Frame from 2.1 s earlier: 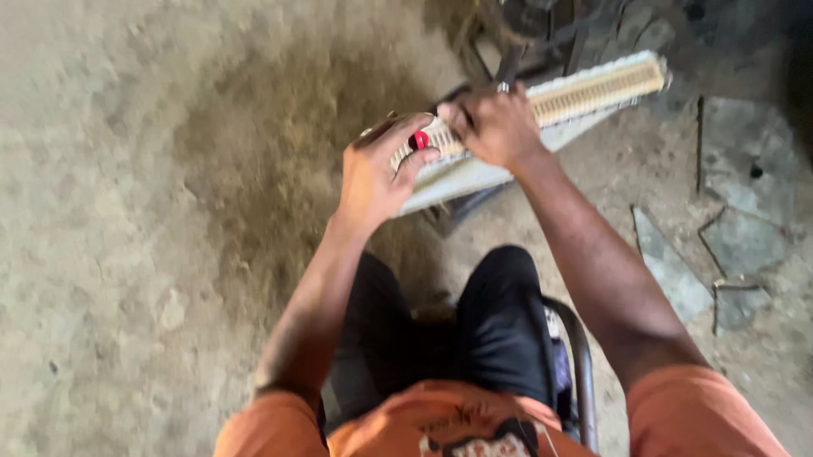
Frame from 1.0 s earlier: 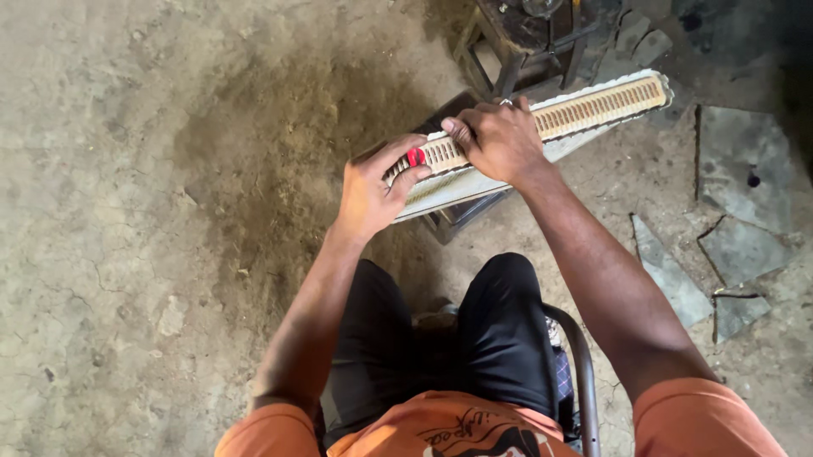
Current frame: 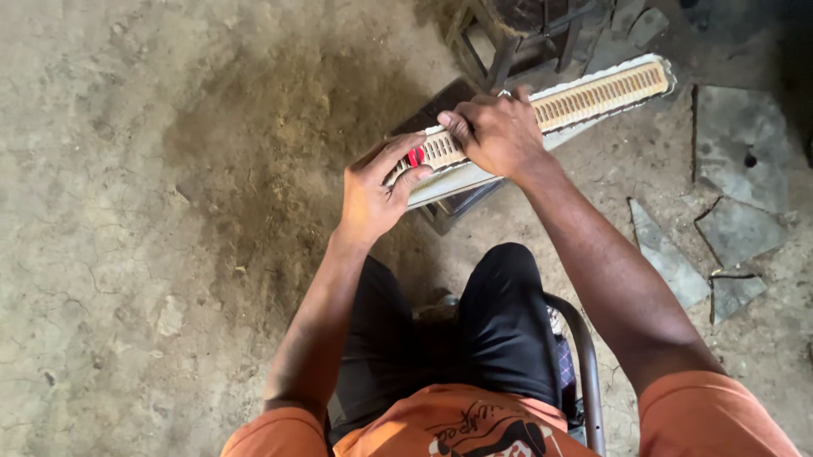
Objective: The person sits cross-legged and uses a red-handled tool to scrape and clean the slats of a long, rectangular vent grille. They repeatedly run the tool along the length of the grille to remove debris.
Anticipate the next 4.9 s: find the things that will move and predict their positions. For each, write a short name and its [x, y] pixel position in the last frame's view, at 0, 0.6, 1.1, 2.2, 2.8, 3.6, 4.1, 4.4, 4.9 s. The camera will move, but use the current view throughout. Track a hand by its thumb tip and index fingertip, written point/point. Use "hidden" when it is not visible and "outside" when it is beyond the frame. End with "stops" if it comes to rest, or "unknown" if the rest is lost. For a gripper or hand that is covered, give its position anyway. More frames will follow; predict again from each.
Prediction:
thin metal tool with red handle: [414, 156] [425, 140] [416, 141] [412, 134] [413, 152] [423, 147] [417, 160] [410, 128] [414, 154]
left hand: [428, 169]/[419, 138] [439, 157]/[429, 117] [432, 152]/[418, 115] [432, 147]/[413, 103] [422, 163]/[416, 136] [431, 163]/[427, 128] [428, 173]/[417, 128] [430, 146]/[404, 93] [424, 167]/[414, 134]

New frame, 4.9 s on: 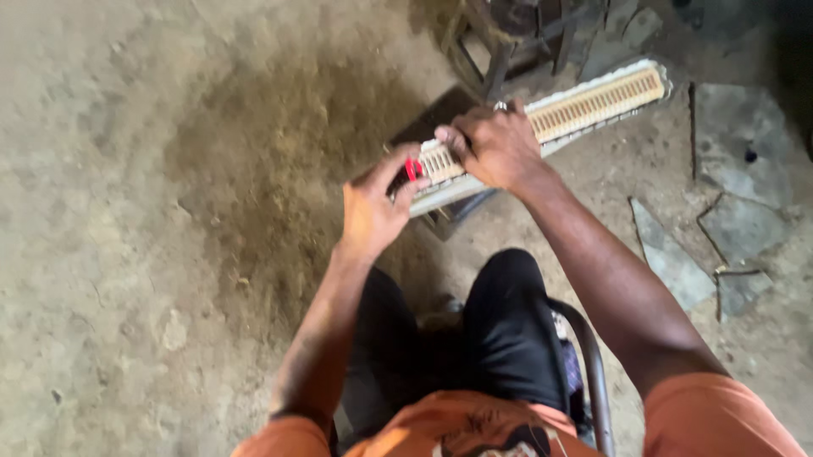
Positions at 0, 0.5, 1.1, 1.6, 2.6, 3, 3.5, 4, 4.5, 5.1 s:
thin metal tool with red handle: [413, 168] [433, 154] [406, 159] [419, 167] [412, 171] [403, 157] [417, 164] [395, 141] [409, 169] [410, 140]
left hand: [423, 180]/[412, 148] [447, 166]/[438, 119] [431, 170]/[407, 126] [428, 180]/[420, 149] [425, 182]/[414, 152] [424, 175]/[398, 128] [423, 180]/[416, 142] [419, 159]/[388, 113] [421, 179]/[411, 148] [431, 159]/[407, 110]

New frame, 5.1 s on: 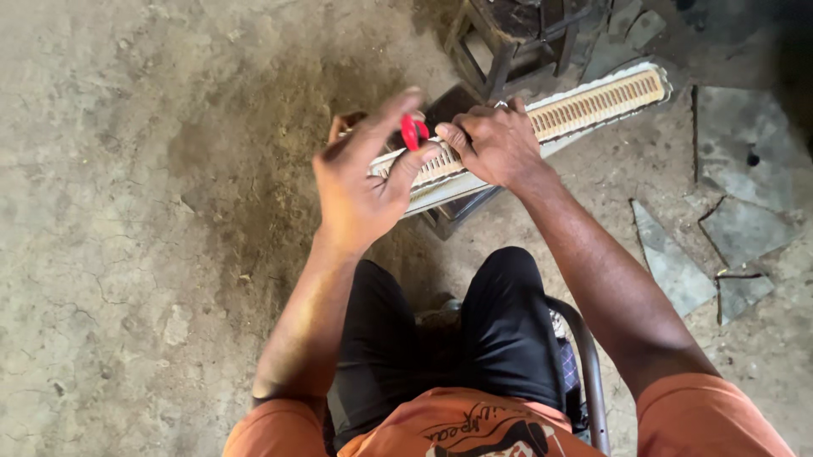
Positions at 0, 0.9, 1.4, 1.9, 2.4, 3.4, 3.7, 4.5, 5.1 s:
thin metal tool with red handle: [413, 131] [416, 160] [452, 138] [420, 173] [444, 129] [450, 132] [427, 160] [422, 165] [457, 128]
left hand: [433, 150]/[410, 100] [425, 193]/[399, 144] [416, 184]/[399, 146] [415, 188]/[398, 147] [419, 187]/[399, 147] [428, 195]/[399, 149] stops
right hand: [440, 132]/[459, 135] [436, 137]/[440, 103] [430, 159]/[427, 102] [408, 189]/[400, 160] [423, 151]/[420, 107] [421, 152]/[421, 107] [411, 174]/[406, 142] [405, 179]/[399, 149] [431, 143]/[437, 102]

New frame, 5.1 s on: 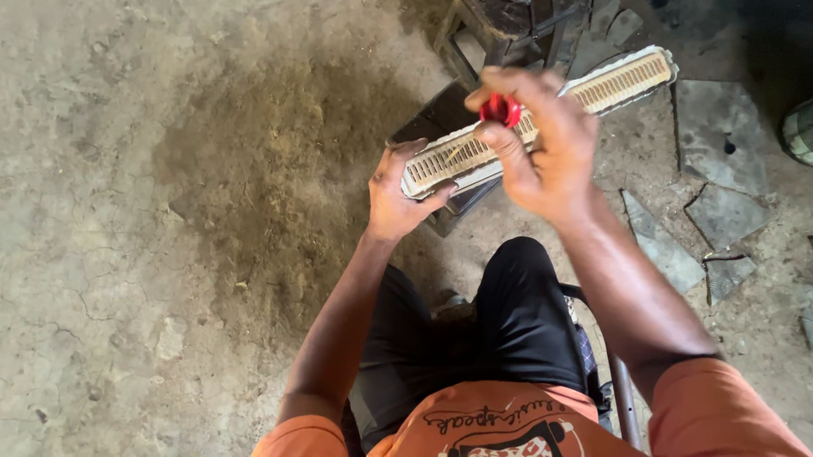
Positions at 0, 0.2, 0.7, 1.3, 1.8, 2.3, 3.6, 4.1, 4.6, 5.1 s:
thin metal tool with red handle: [499, 112] [464, 140] [513, 104] [548, 76] [540, 72] [553, 68] [458, 150] [476, 134] [482, 117] [490, 96]
right hand: [477, 126]/[488, 84] [445, 152]/[447, 121] [500, 123]/[505, 61] outside outside outside [443, 143]/[446, 136] [454, 125]/[457, 114] [438, 145]/[437, 134] [464, 82]/[466, 76]

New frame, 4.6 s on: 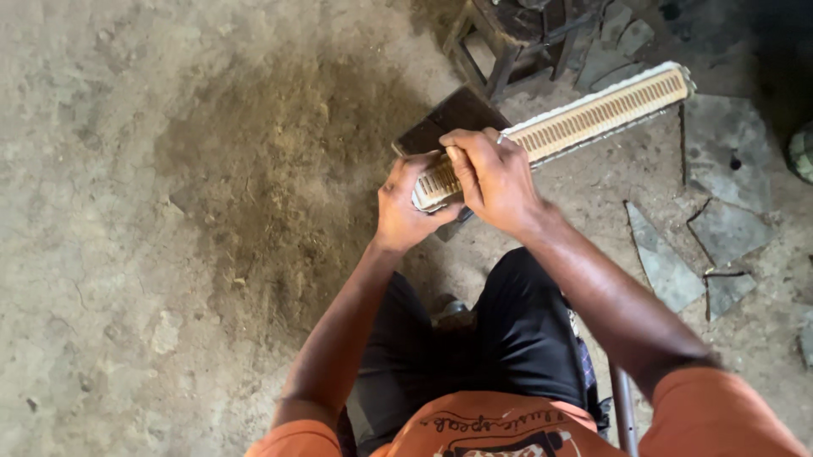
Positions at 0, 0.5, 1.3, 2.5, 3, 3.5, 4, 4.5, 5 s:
thin metal tool with red handle: [501, 127] [511, 107] [509, 130] [488, 137] [507, 129] [531, 118] [531, 119] [530, 119] hidden
right hand: [453, 152]/[453, 141] [487, 92]/[489, 86] [484, 107]/[482, 97] [467, 116]/[470, 105] [449, 147]/[447, 135] [505, 90]/[495, 78] [448, 152]/[448, 142] [497, 82]/[497, 78] [453, 143]/[453, 134]

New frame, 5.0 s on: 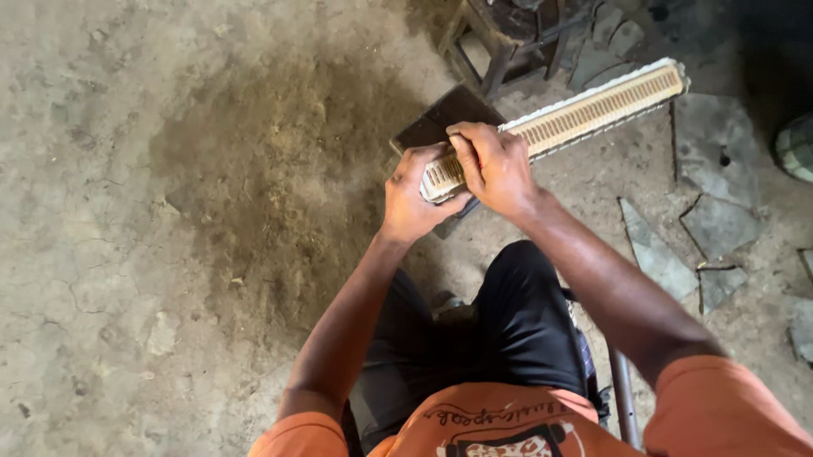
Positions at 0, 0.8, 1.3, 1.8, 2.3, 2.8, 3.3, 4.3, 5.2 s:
right hand: [455, 139]/[455, 130] [463, 133]/[464, 126] [494, 79]/[494, 77] [454, 142]/[455, 133] [498, 77]/[503, 76] [450, 140]/[453, 132] [499, 95]/[498, 90] [509, 78]/[511, 70] [502, 66]/[503, 68]

